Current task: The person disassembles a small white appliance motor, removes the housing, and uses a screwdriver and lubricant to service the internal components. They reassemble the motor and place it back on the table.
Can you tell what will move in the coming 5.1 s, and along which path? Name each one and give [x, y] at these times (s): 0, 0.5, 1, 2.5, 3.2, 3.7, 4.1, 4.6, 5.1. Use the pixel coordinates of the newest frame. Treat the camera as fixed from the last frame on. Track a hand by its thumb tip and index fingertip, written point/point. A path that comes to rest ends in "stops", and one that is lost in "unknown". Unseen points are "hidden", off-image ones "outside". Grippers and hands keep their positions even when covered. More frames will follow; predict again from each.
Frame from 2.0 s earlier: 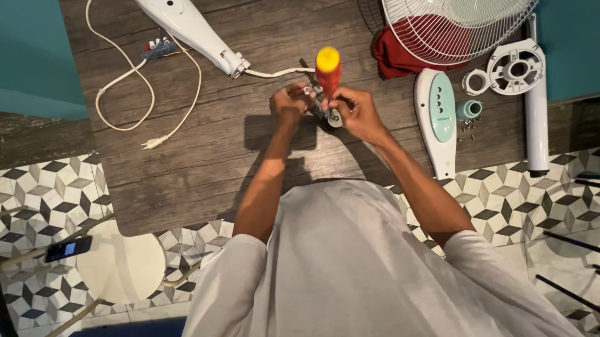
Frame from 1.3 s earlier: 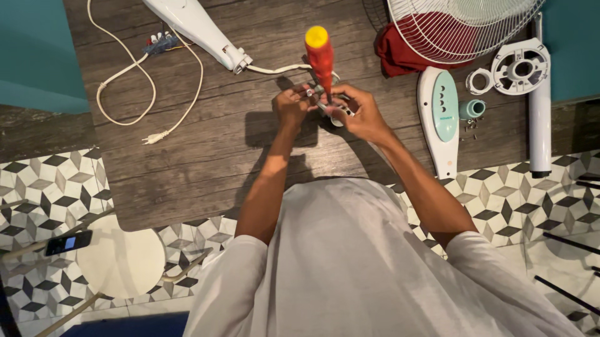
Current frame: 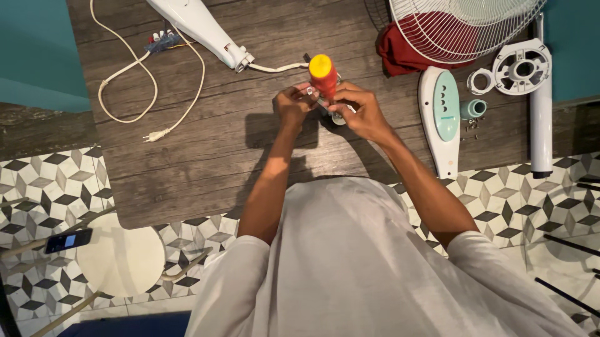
red screwdriver with yellow cap: [328, 90] [358, 73] [384, 65] [389, 102] stops
grey fan motor with white gearbox: [331, 103] [336, 98] [359, 93] stops
small flat metal link arm: [319, 101] [324, 101] [320, 109] [350, 120] [360, 133] [351, 183] [341, 171] [376, 167] [405, 169]
left hand: [315, 93]/[310, 85] [315, 92]/[310, 82] [310, 105]/[308, 100] [349, 113]/[341, 110] [358, 127]/[357, 124] [353, 176]/[352, 175] [347, 169]/[347, 163] [388, 170]/[387, 163] [447, 172]/[448, 164]
right hand: [332, 107]/[329, 103] [347, 87]/[337, 88] [390, 89]/[388, 80] [365, 130]/[372, 110] [365, 136]/[372, 126] [366, 171]/[367, 170] [349, 169]/[347, 167] [388, 167]/[384, 164] [449, 170]/[445, 166]

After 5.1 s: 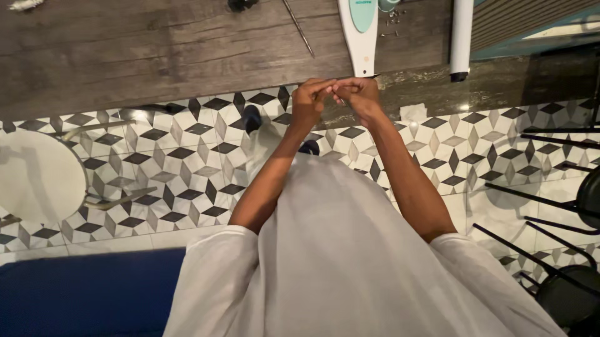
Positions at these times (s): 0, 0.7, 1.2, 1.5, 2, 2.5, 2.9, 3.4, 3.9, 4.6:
grey fan motor with white gearbox: [240, 4] [240, 4] [240, 4] [240, 4] [240, 4] [240, 4] [240, 4] [240, 4] outside outside
small flat metal link arm: [314, 101] [359, 109] [408, 102] [415, 90] [414, 91] [428, 74] [423, 49] stops
left hand: [330, 88]/[332, 79] [365, 94]/[365, 86] [411, 93]/[411, 90] [411, 85]/[409, 82] [417, 77]/[414, 74] [375, 92]/[374, 91] [314, 102]/[314, 99] [265, 78]/[266, 75] outside outside
right hand: [334, 87]/[333, 84] [369, 91]/[370, 87] [428, 77]/[430, 75] [435, 64]/[437, 64] [432, 70]/[435, 66] [431, 83]/[438, 76] [371, 89]/[370, 82] [289, 63]/[285, 57] [249, 31]/[250, 20] [227, 7]/outside

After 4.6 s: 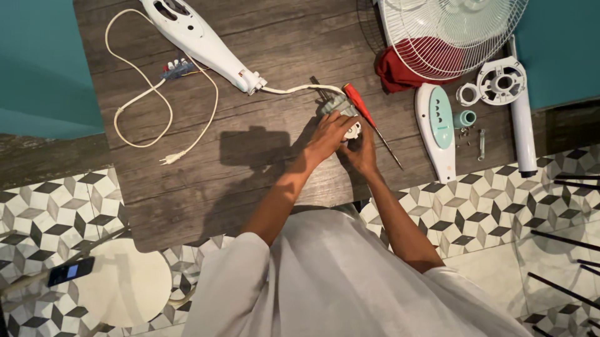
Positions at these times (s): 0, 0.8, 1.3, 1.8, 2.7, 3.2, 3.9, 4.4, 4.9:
red screwdriver with yellow cap: [373, 125] [373, 125] [373, 125] [373, 125] [372, 109] [411, 56] [347, 45] stops
grey fan motor with white gearbox: [340, 117] [323, 131] [318, 118] [313, 102] [310, 99] [316, 99] [319, 98] [322, 94] [324, 92]
left hand: [344, 136]/[357, 118] [320, 139]/[307, 154] [307, 126]/[300, 111] [308, 114]/[308, 97] [313, 116]/[300, 92] [308, 113]/[304, 90] [311, 112]/[313, 88] [305, 108]/[315, 89] [316, 111]/[320, 84]
right hand: [338, 145]/[359, 117] [321, 155]/[330, 131] [318, 136]/[322, 95] [321, 124]/[325, 80] [368, 110]/[373, 106] [412, 44]/[413, 38] [343, 37]/[347, 28] [333, 39]/[342, 29] [338, 30]/[348, 28]

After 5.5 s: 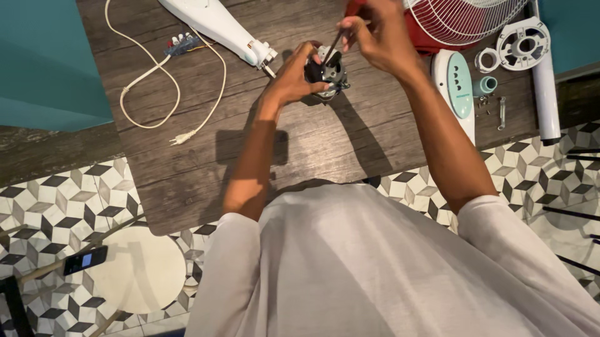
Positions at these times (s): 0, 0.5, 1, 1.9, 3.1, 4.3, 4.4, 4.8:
red screwdriver with yellow cap: [344, 25] [347, 19] [335, 25] [371, 18] [371, 23] [370, 34] stops
grey fan motor with white gearbox: [326, 75] [328, 77] [333, 78] [346, 82] stops
left hand: [329, 90]/[321, 51] [328, 95]/[316, 67] [332, 97]/[328, 61] [348, 95]/[349, 58] [346, 92]/[352, 51] [352, 98]/[361, 61] [349, 95]/[360, 59] [349, 93]/[351, 57]
right hand: [344, 16]/[345, 17] [343, 10]/[345, 13] [330, 14]/[337, 14] outside outside outside outside unknown

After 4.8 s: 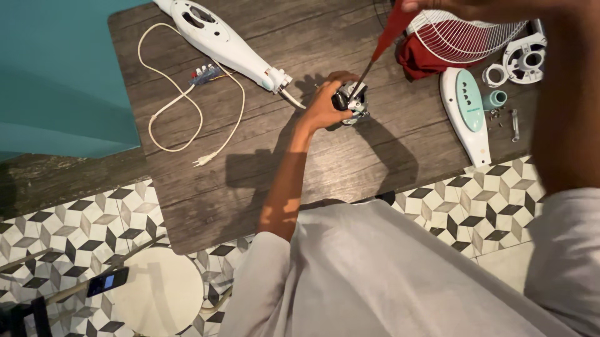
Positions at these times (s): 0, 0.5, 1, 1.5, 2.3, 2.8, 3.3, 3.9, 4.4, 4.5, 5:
red screwdriver with yellow cap: [369, 63] [369, 63] [370, 63] [370, 64] [383, 62] [384, 64] [377, 67] [374, 64] [367, 68] [369, 67] [373, 65]
left hand: [351, 114]/[351, 82] [350, 117]/[349, 92] [350, 118]/[361, 86] [352, 119]/[362, 85] [355, 121]/[362, 80] [356, 123]/[364, 85] stops

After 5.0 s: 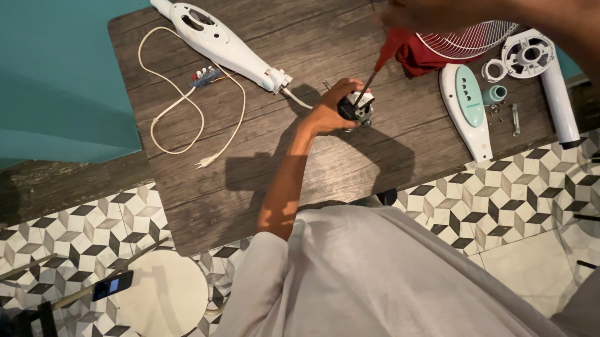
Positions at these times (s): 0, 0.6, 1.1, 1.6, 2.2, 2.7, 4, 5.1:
red screwdriver with yellow cap: [377, 69] [380, 71] [378, 65] [411, 52] [380, 107] [374, 96] stops
left hand: [356, 128]/[366, 92] [356, 126]/[364, 91] [354, 126]/[358, 89] [351, 130]/[358, 90] [352, 131]/[359, 95] [351, 131]/[357, 97] [350, 137]/[348, 94] [356, 138]/[360, 97]
right hand: [387, 37]/[403, 28] [397, 44]/[395, 37] [417, 31]/[414, 16] [461, 54]/[464, 32] [389, 132]/[397, 127] [361, 123]/[360, 111] [354, 128]/[346, 117] [351, 127]/[351, 122]

